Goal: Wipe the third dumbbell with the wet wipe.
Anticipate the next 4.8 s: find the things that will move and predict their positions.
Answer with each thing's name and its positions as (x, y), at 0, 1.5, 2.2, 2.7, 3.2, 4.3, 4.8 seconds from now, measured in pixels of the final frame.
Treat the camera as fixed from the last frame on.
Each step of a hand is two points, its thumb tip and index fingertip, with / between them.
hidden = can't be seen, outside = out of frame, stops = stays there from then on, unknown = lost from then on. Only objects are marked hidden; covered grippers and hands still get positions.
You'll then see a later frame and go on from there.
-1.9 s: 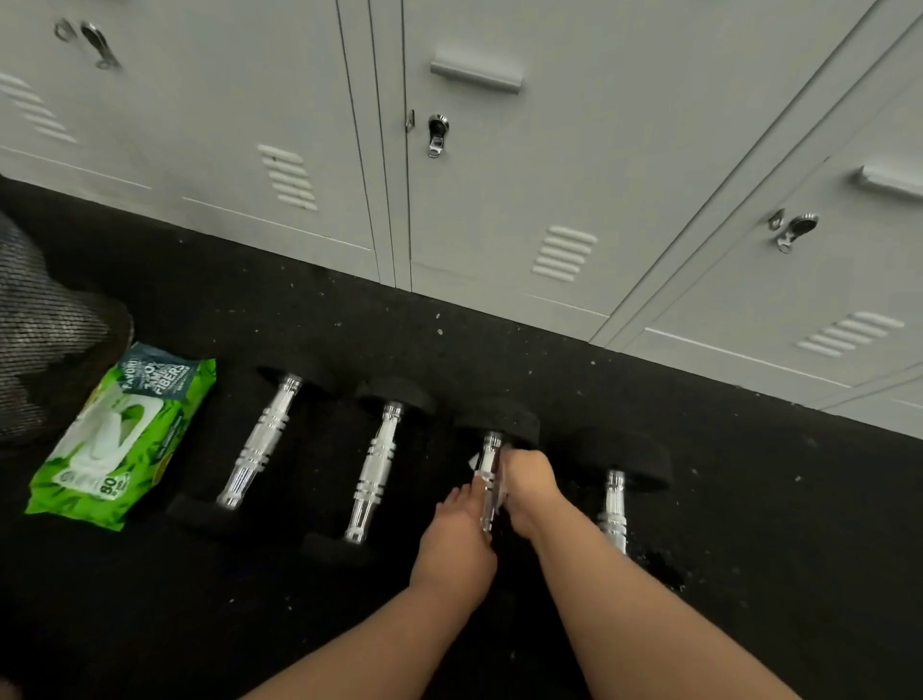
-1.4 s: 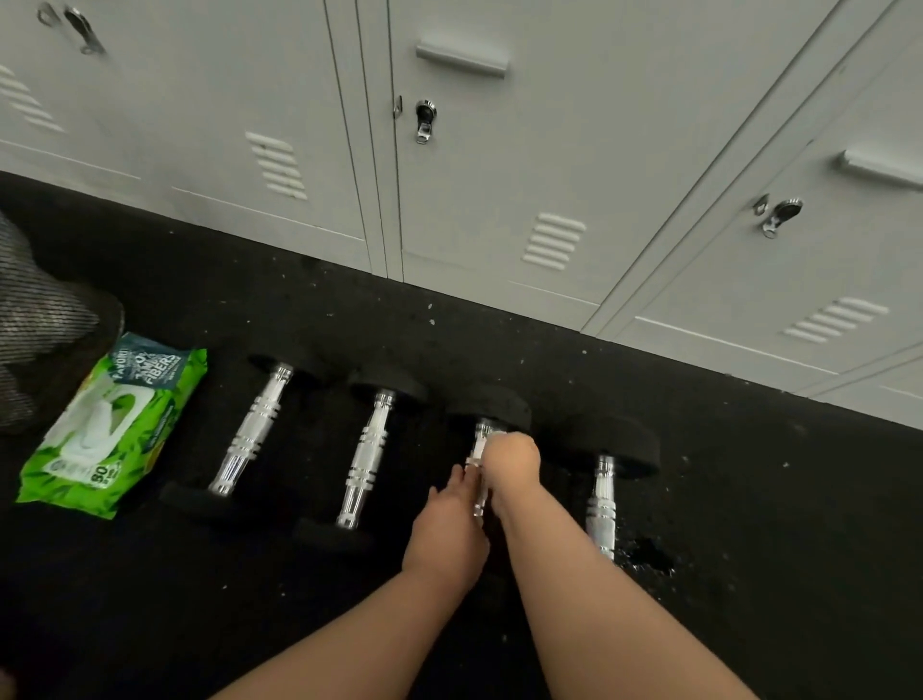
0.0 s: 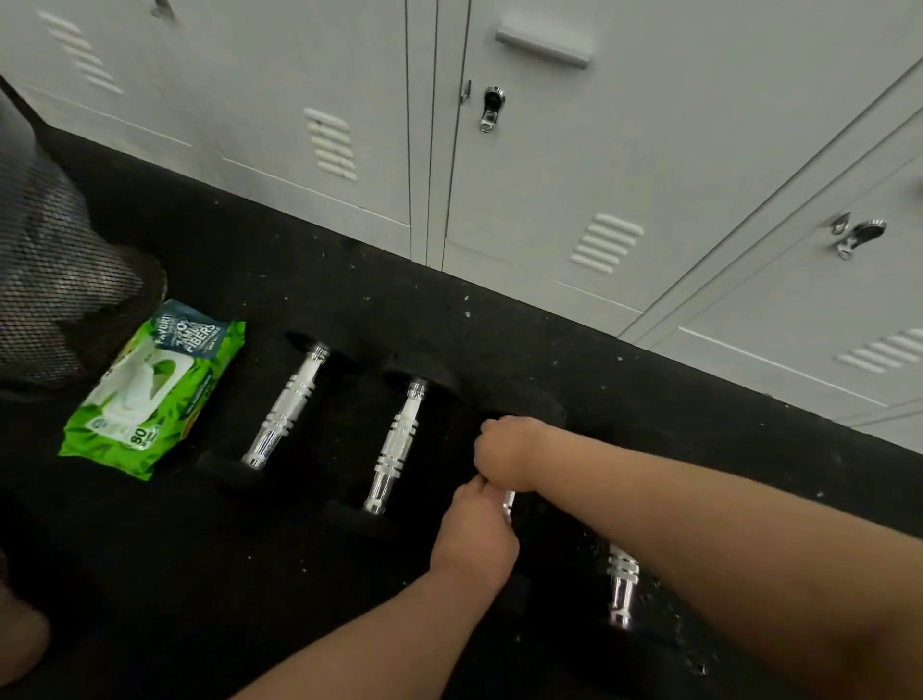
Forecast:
crumpled white wet wipe: hidden (525, 440) (487, 473) (515, 507) (511, 516) (516, 526) (523, 501)
left hand: (498, 510)/(505, 474) (508, 501)/(511, 452) (504, 499)/(505, 451) (506, 508)/(509, 453) (518, 510)/(508, 452) (511, 516)/(513, 458) (510, 508)/(517, 457)
right hand: (489, 463)/(492, 463) (518, 457)/(509, 440) (515, 476)/(484, 478) (509, 526)/(496, 516) (508, 527)/(492, 526) (515, 546)/(506, 561) (515, 516)/(505, 497)

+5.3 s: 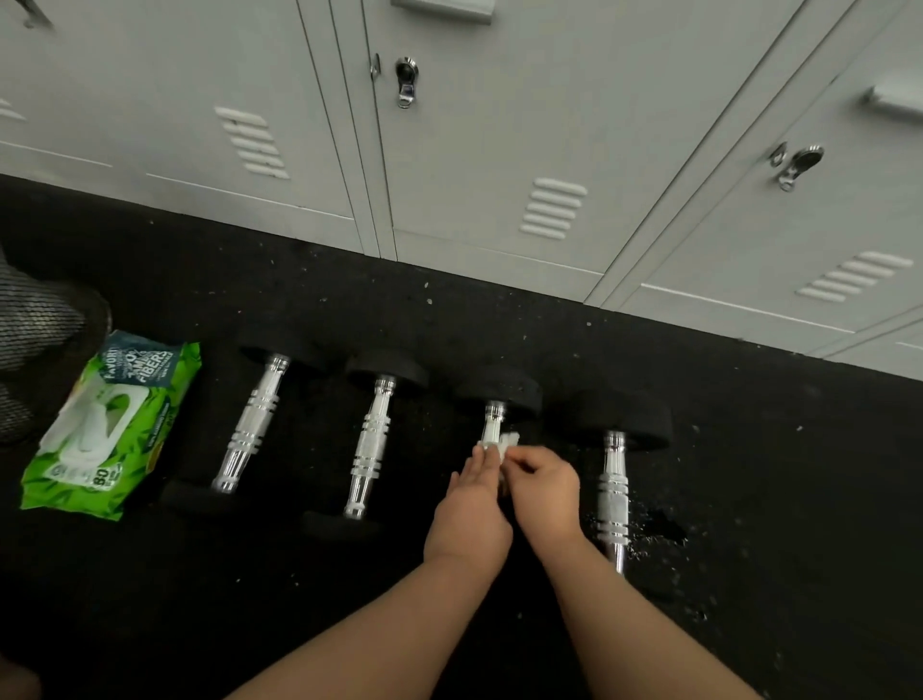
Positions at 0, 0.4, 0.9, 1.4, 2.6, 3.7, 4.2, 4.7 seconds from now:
crumpled white wet wipe: (508, 443) (502, 434) (505, 495) (507, 473) (489, 422) (468, 513) (449, 519) (449, 527)
left hand: (491, 499)/(491, 434) (497, 495)/(490, 434) (490, 499)/(493, 435) (488, 473)/(489, 440) (471, 415)/(477, 407) (453, 516)/(457, 519) (451, 504)/(445, 504) (443, 530)/(461, 527)
right hand: (503, 458)/(494, 455) (501, 449)/(494, 443) (501, 494)/(472, 475) (527, 492)/(516, 487) (482, 491)/(485, 430) (488, 492)/(497, 414) (478, 485)/(473, 417) (488, 480)/(471, 417)

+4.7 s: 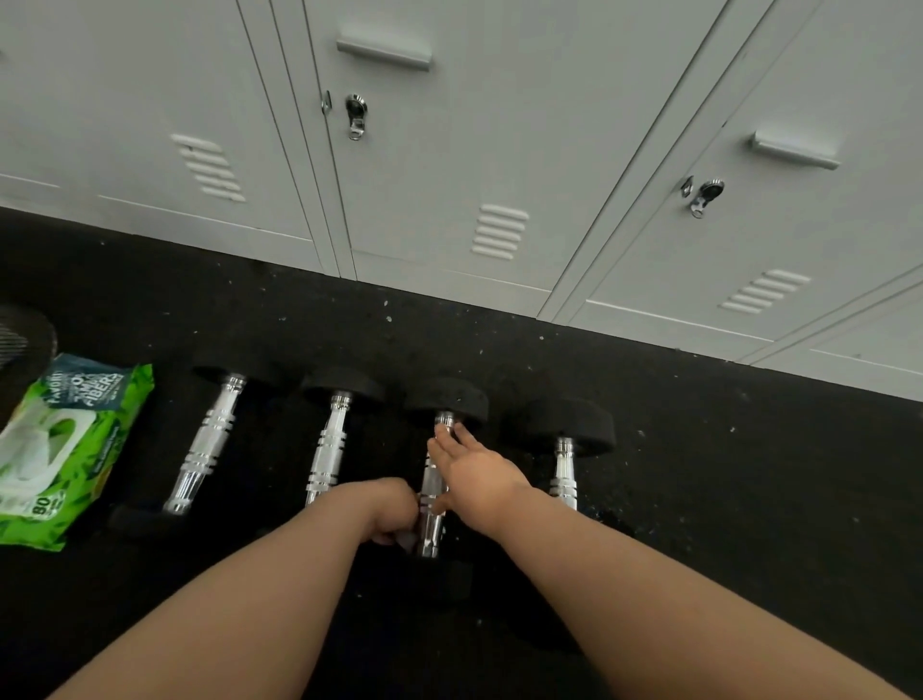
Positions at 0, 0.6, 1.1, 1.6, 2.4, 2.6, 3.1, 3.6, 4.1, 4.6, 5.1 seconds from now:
crumpled white wet wipe: (408, 538) (408, 534) (453, 507) (457, 477) (442, 528) (446, 528) (454, 536) (457, 485) (442, 434) (447, 431) (447, 447)
left hand: (402, 542)/(420, 538) (402, 530)/(399, 533) (436, 494)/(442, 490) (436, 457)/(448, 437) (449, 481)/(450, 439) (447, 477)/(451, 433) (436, 478)/(450, 433) (437, 475)/(448, 436) (436, 478)/(448, 431) (440, 477)/(452, 427) (431, 474)/(448, 430)
right hand: (445, 490)/(429, 429) (441, 495)/(430, 432) (458, 492)/(429, 435) (473, 474)/(461, 462) (456, 534)/(450, 539) (448, 523)/(443, 539) (457, 539)/(454, 540) (457, 489)/(443, 474) (454, 439)/(445, 437) (460, 431)/(454, 442) (451, 458)/(438, 459)

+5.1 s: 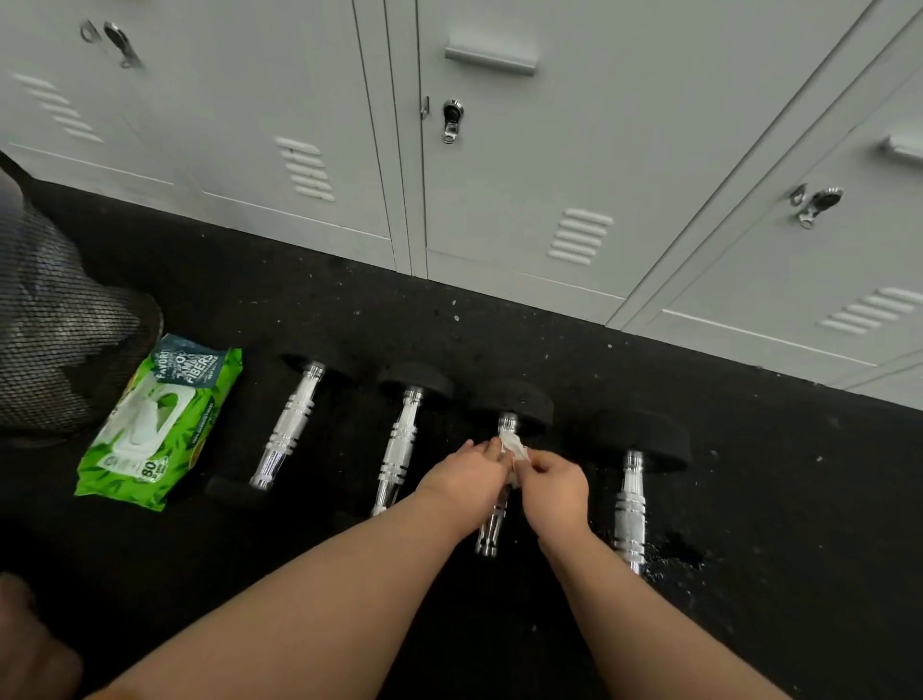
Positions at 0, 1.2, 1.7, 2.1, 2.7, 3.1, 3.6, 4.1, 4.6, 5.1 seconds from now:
crumpled white wet wipe: (513, 450) (503, 441) (510, 538) (511, 546) (467, 540) (517, 528) (507, 526) (511, 459) (510, 472) (496, 430)
left hand: (496, 476)/(514, 433) (500, 482)/(513, 439) (502, 473)/(508, 436) (494, 472)/(510, 437) (496, 476)/(510, 436) (504, 475)/(512, 437) (494, 474)/(513, 437) (490, 475)/(512, 435) (514, 465)/(519, 450) (498, 426)/(498, 419)
right hand: (517, 461)/(505, 461) (515, 437)/(504, 431) (511, 533)/(494, 526) (508, 526)/(497, 532) (479, 536)/(462, 531) (517, 520)/(510, 533) (512, 515)/(496, 524) (520, 460)/(503, 451) (511, 466)/(517, 455) (499, 483)/(504, 451)

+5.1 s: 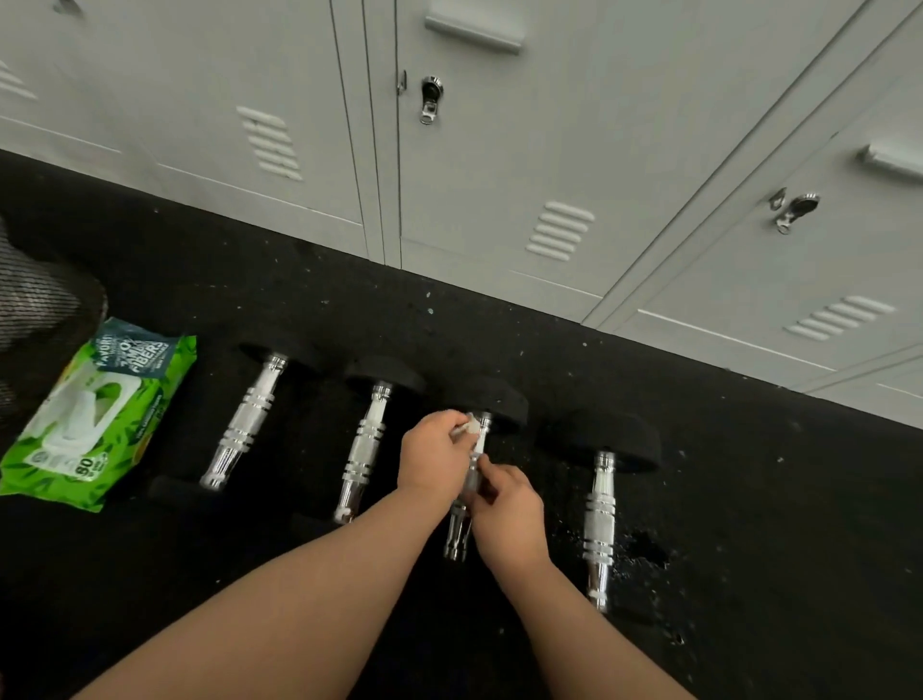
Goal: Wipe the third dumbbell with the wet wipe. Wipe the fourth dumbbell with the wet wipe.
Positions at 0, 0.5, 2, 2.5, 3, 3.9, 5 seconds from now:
crumpled white wet wipe: (467, 429) (479, 444) hidden (476, 531) (468, 523) (590, 500) (617, 477)
left hand: (470, 425)/(470, 418) (470, 438)/(485, 428) (433, 513)/(445, 523) (459, 524)/(457, 517) (460, 520)/(454, 511) (573, 479)/(554, 467) (624, 523)/(622, 509)
right hand: (469, 484)/(475, 450) (467, 483)/(462, 460) (474, 490)/(458, 433) (480, 486)/(462, 438) (487, 485)/(459, 438) (585, 509)/(586, 500) (625, 488)/(616, 476)

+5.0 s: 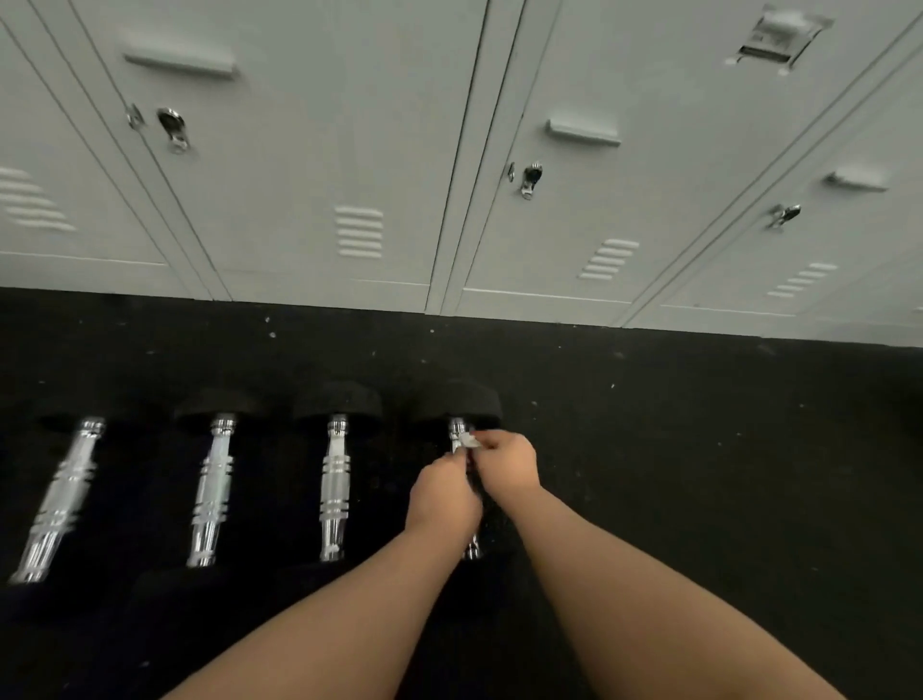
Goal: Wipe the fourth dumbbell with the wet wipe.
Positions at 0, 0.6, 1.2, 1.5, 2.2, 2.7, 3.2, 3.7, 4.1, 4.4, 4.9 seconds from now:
crumpled white wet wipe: (469, 440) (476, 481) (475, 447) (486, 486) (476, 489) (461, 464) (462, 459) (454, 452) (458, 452) (445, 459) hidden
left hand: (473, 476)/(473, 466) (454, 499)/(457, 446) (472, 503)/(458, 444) (465, 501)/(456, 444) (457, 502)/(453, 443) (461, 505)/(458, 460) (467, 515)/(453, 449) (462, 526)/(456, 460) (462, 516)/(452, 452) (455, 504)/(454, 467) (461, 501)/(456, 483)
right hand: (475, 447)/(469, 440) (479, 478)/(464, 471) (474, 454)/(459, 451) (494, 486)/(478, 488) (476, 495)/(470, 508) (473, 463)/(461, 458) (467, 467)/(452, 457) (469, 452)/(456, 448) (462, 455)/(445, 444) (455, 465)/(442, 464) (440, 458)/(443, 463)

